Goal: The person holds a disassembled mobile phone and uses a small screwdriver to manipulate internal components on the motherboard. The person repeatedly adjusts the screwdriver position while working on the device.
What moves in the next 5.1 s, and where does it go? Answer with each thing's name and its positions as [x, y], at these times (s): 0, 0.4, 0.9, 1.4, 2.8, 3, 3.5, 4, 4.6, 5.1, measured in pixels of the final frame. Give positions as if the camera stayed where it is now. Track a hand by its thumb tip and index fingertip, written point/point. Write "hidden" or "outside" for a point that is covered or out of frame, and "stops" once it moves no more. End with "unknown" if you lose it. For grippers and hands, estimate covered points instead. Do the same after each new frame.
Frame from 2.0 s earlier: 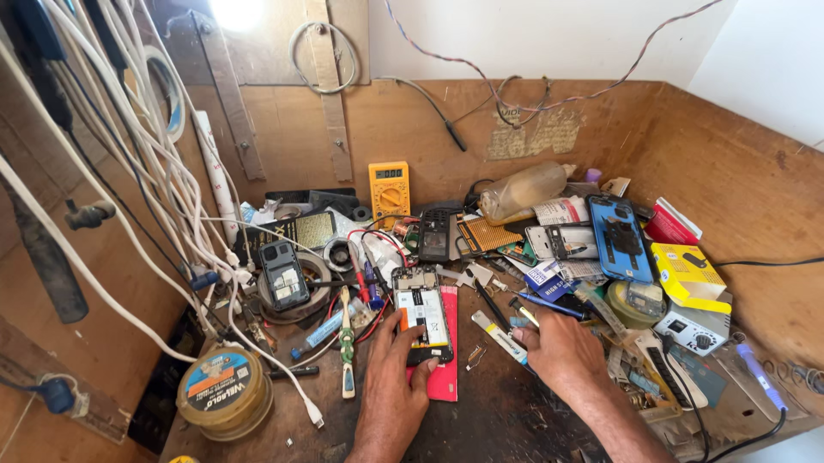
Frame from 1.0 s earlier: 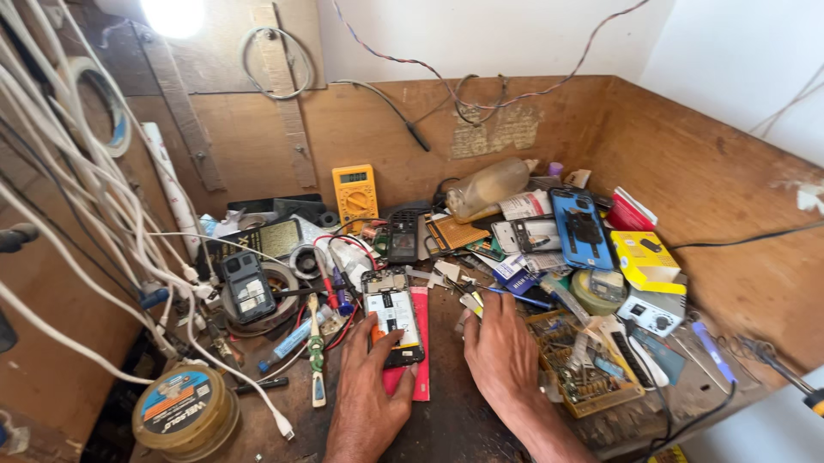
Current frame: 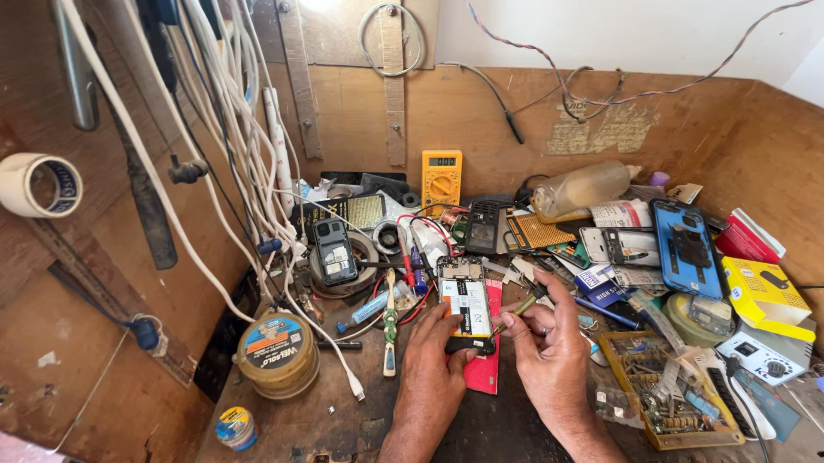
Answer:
small gold screwdriver with black cap: [518, 311] [512, 311] [504, 308] [495, 313] [495, 312] [498, 314] [498, 314] [502, 316] [545, 307] [550, 309]
left hand: [469, 356]/[457, 319] [472, 356]/[455, 310] [472, 355]/[451, 305] [472, 356]/[453, 308] [473, 352]/[450, 308] [470, 353]/[447, 308] [473, 354]/[449, 309] [473, 353]/[448, 308] [479, 316]/[429, 286] [476, 312]/[431, 283]
right hand: [508, 318]/[536, 271] [499, 322]/[523, 278] [491, 321]/[520, 271] [482, 322]/[502, 280] [482, 324]/[506, 277] [480, 322]/[501, 277] [488, 324]/[509, 275] [490, 325]/[516, 279] [526, 306]/[584, 275] [531, 305]/[588, 278]

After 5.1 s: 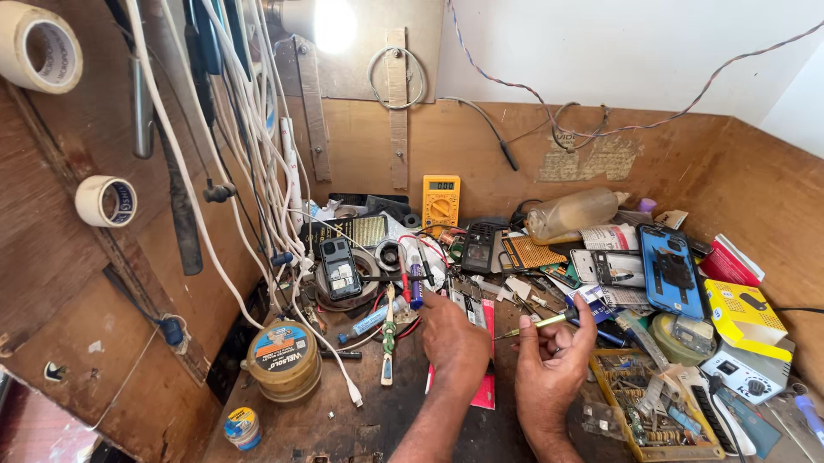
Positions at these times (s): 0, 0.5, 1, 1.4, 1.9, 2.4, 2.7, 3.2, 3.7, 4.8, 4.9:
opened smartphone with exposed battery: [472, 313] [455, 308] [457, 315] [457, 314] [457, 313] [458, 313] [461, 312] [463, 312] [466, 312] [455, 310] [458, 312]
small gold screwdriver with black cap: [541, 324] [556, 331] [537, 329] [507, 331] [497, 331] [494, 333] [487, 331] [485, 334] [493, 339] [523, 338] [508, 343]
left hand: [473, 328]/[430, 300] [462, 315]/[457, 296] [461, 321]/[457, 296] [462, 319]/[458, 294] [464, 318]/[463, 298] [466, 317]/[463, 297] [468, 319]/[462, 296] [470, 320]/[466, 297] [476, 324]/[463, 296] [423, 291]/[469, 295] [426, 295]/[474, 295]
right hand: [524, 321]/[578, 296] [559, 326]/[604, 310] [531, 327]/[581, 297] [494, 337]/[529, 297] [485, 337]/[514, 296] [484, 339]/[512, 301] [470, 341]/[497, 297] [476, 345]/[493, 303] [479, 350]/[502, 309] [519, 338]/[544, 308] [501, 341]/[523, 308]

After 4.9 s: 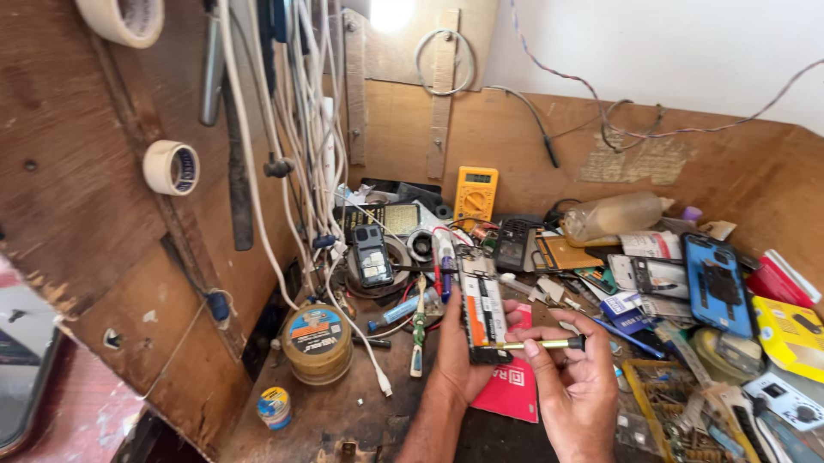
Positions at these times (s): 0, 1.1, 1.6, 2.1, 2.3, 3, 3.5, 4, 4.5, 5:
small gold screwdriver with black cap: [538, 345] [533, 361] [528, 361] [511, 342] [513, 324] [500, 328] [493, 332] [497, 324] stops
left hand: [451, 288]/[500, 292] [457, 290]/[514, 304] [466, 296]/[514, 307] [452, 298]/[496, 292] [452, 296]/[505, 296] [444, 299]/[489, 291] [445, 298]/[489, 293] stops
right hand: [530, 342]/[556, 310] [519, 358]/[539, 350] [516, 371]/[521, 359] [501, 353]/[496, 328] [493, 325]/[519, 283] [480, 346]/[513, 295] [496, 319]/[508, 286] [506, 321]/[517, 281] [505, 314]/[518, 279] [500, 325]/[516, 283]

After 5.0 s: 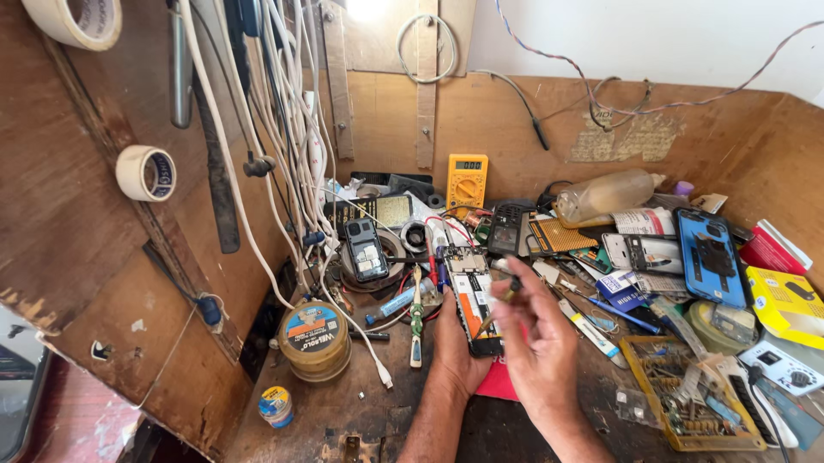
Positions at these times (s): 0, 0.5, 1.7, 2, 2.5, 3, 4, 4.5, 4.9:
small gold screwdriver with black cap: [494, 310] [503, 309] [509, 328] [521, 330] [511, 337] [508, 337] [520, 332] [511, 337] [501, 335]
right hand: [498, 311]/[512, 269] [498, 311]/[518, 266] [502, 334]/[527, 295] [519, 333]/[551, 290] [507, 339]/[531, 299] [503, 341]/[526, 303] [509, 337]/[552, 294] [495, 341]/[529, 299] [492, 343]/[514, 301]

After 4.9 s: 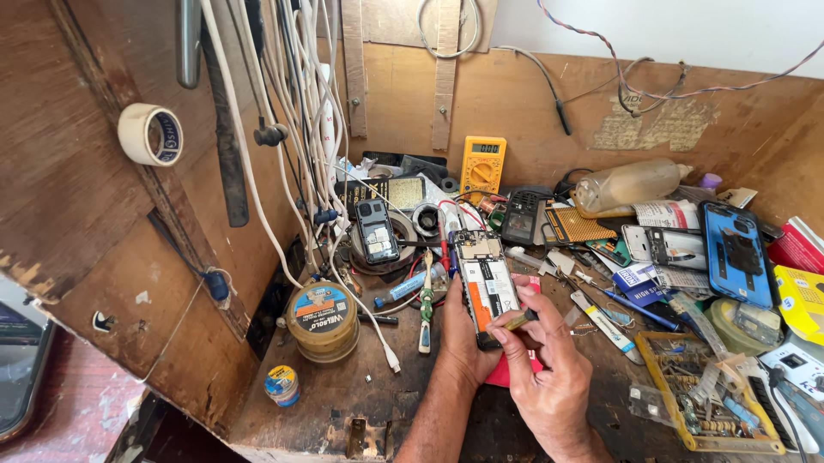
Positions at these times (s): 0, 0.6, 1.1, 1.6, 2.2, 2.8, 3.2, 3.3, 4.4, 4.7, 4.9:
small gold screwdriver with black cap: [511, 324] [505, 325] [505, 324] [492, 321] [500, 320] [539, 328] [533, 344] [535, 348] [512, 320] [514, 319] [511, 325]
right hand: [502, 332]/[527, 290] [493, 331]/[518, 295] [492, 332]/[516, 291] [479, 329]/[499, 295] [482, 329]/[511, 289] [528, 337]/[546, 321] [515, 353]/[519, 347] [513, 354]/[518, 346] [500, 327]/[522, 286] [500, 335]/[530, 280] [515, 315]/[528, 277]

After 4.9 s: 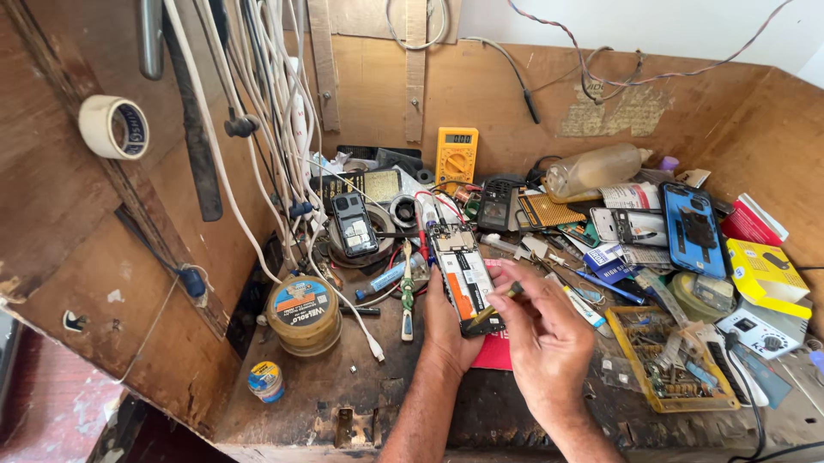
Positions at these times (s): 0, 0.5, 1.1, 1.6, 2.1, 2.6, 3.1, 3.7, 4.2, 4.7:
small gold screwdriver with black cap: [491, 309] [492, 301] [490, 299] [489, 297] [490, 297] [531, 296] [554, 295] [539, 295] [525, 301] [532, 305]
left hand: [437, 268]/[483, 258] [433, 263]/[473, 252] [431, 265]/[473, 257] [432, 265]/[479, 258] [432, 265]/[475, 258] [431, 263]/[483, 258] [457, 263]/[483, 253] stops
right hand: [494, 300]/[505, 261] [496, 306]/[515, 258] [500, 295]/[511, 251] [483, 297]/[499, 260] [494, 296]/[515, 247] [531, 299]/[575, 254] [550, 297]/[592, 257] [533, 299]/[569, 258] [508, 303]/[545, 268] [521, 311]/[549, 275]

